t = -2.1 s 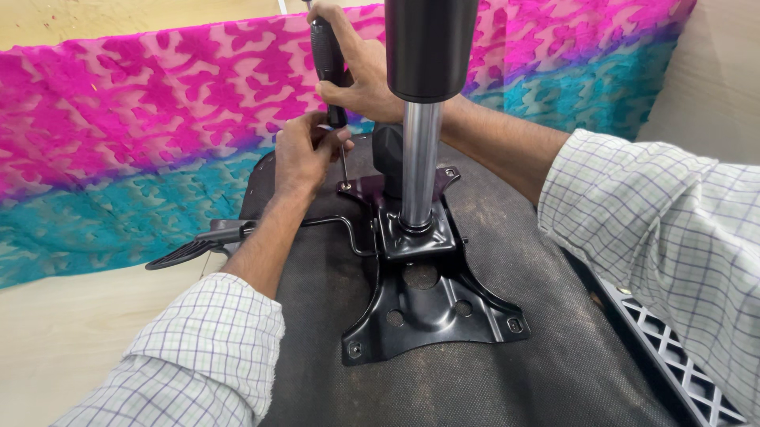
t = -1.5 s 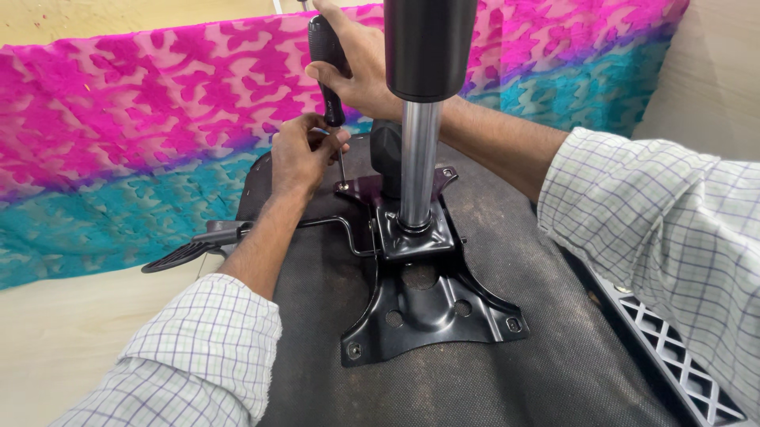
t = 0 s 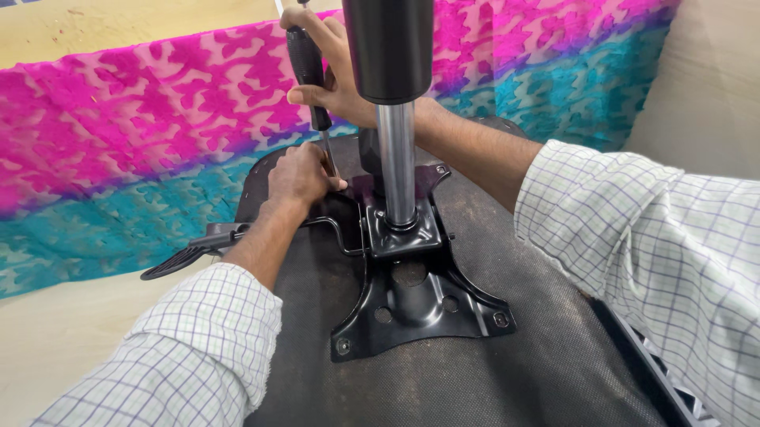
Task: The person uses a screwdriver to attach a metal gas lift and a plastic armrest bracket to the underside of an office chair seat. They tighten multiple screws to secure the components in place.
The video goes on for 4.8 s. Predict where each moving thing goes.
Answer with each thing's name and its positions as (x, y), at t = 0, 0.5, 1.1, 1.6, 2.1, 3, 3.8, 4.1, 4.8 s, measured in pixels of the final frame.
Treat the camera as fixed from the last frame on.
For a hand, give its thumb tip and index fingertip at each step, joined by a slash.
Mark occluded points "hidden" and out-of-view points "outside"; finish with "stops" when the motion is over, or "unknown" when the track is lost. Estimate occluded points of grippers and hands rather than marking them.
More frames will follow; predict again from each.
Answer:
left hand: (346, 186)/(326, 169) (346, 187)/(326, 175) (341, 149)/(335, 147) (347, 148)/(328, 151) (347, 153)/(327, 154) (340, 147)/(324, 148) (342, 144)/(325, 145) (344, 145)/(325, 146) (336, 148)/(334, 139)
right hand: (295, 98)/(290, 19) (299, 89)/(295, 15) (298, 77)/outside (295, 76)/outside (301, 78)/outside (299, 74)/outside (292, 76)/outside (304, 69)/outside (307, 74)/outside

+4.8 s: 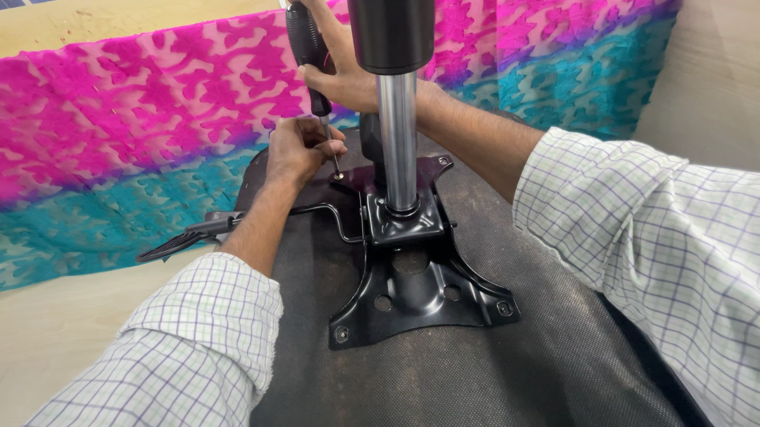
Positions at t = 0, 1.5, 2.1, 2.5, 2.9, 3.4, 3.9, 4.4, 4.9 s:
left hand: (339, 146)/(336, 138) (342, 145)/(330, 146) (348, 152)/(333, 153) (352, 152)/(333, 156) (353, 151)/(331, 147) (341, 149)/(332, 144) (344, 148)/(326, 148) (343, 178)/(338, 164) (344, 174)/(340, 161)
right hand: (308, 73)/outside (287, 79)/outside (298, 93)/(291, 10) (293, 81)/outside (301, 76)/outside (291, 84)/outside (292, 86)/outside (315, 81)/outside (297, 71)/(306, 14)

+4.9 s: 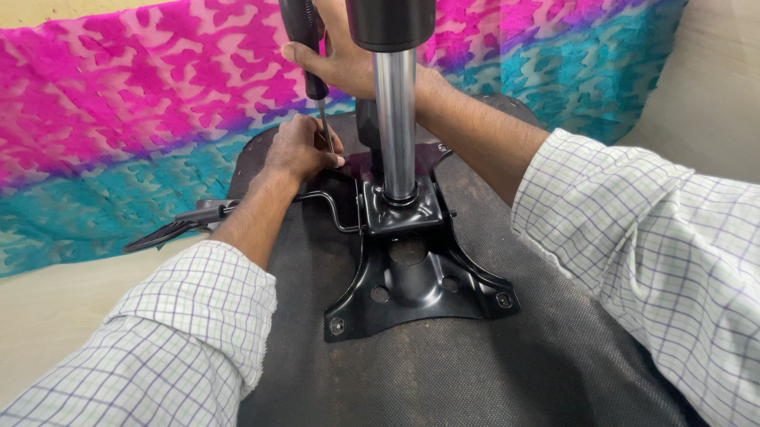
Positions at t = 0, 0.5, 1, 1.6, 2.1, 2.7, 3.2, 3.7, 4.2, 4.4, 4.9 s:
left hand: (340, 164)/(336, 150) (338, 164)/(334, 152) (339, 166)/(331, 151) (345, 163)/(337, 159) (350, 160)/(335, 159) (338, 159)/(333, 158) (344, 156)/(335, 148) (340, 144)/(329, 137) (349, 147)/(331, 140) (341, 128)/(332, 122) (343, 131)/(325, 131)
right hand: (292, 53)/outside (284, 70)/(298, 3) (303, 54)/(315, 45) (304, 60)/(306, 5) (303, 57)/outside (278, 74)/outside (300, 56)/outside (290, 58)/outside (292, 62)/outside (301, 58)/outside (288, 61)/outside

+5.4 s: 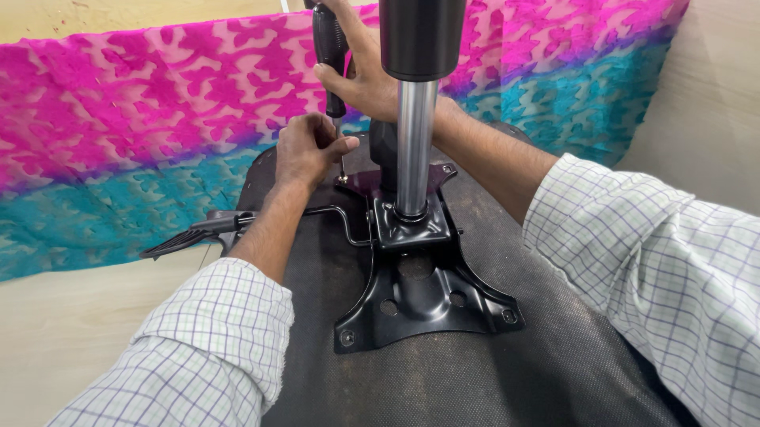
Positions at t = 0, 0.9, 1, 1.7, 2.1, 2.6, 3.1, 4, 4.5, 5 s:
left hand: (362, 146)/(333, 146) (354, 143)/(331, 142) (354, 143)/(331, 142) (350, 140)/(333, 145) (355, 142)/(332, 143) (351, 136)/(335, 140) (357, 137)/(339, 131) (352, 135)/(332, 134) (350, 132)/(331, 139) (357, 133)/(331, 136)
right hand: (314, 60)/outside (308, 76)/(325, 5) (307, 80)/(324, 3) (310, 85)/(329, 4) (315, 78)/(330, 23) (304, 77)/(319, 7) (316, 70)/(325, 15) (314, 67)/(329, 35) (304, 71)/(321, 30) (317, 72)/(321, 9)

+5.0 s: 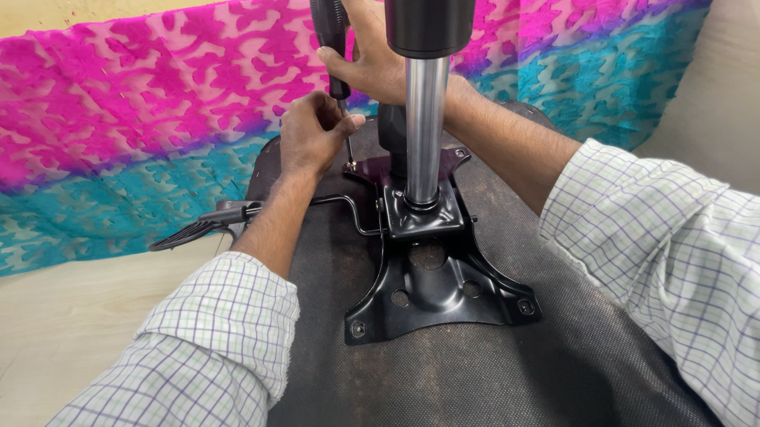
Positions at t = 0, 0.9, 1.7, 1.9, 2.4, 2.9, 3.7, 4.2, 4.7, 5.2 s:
right hand: (324, 57)/outside (325, 47)/outside (320, 52)/(335, 18) (330, 45)/outside (308, 55)/(320, 4) (326, 46)/outside (319, 52)/outside (315, 55)/(332, 3) (337, 45)/outside (327, 48)/outside

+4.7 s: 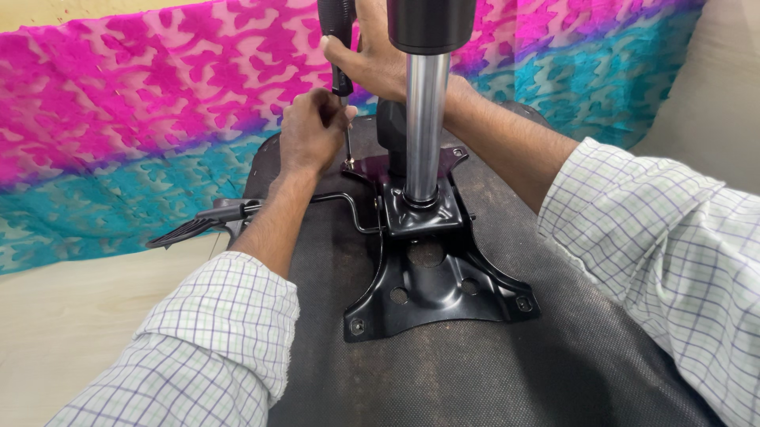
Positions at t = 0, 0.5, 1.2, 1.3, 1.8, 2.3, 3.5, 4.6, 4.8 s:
left hand: (356, 110)/(343, 120) (363, 113)/(341, 121) (366, 113)/(341, 120) (371, 117)/(340, 121) (361, 119)/(343, 122) (369, 121)/(340, 123) (366, 117)/(346, 113) (355, 112)/(346, 118) (358, 111)/(349, 117)
right hand: (334, 46)/(348, 1) (324, 48)/outside (326, 59)/outside (329, 50)/outside (318, 62)/outside (328, 66)/outside (327, 77)/outside (332, 73)/outside (324, 66)/outside

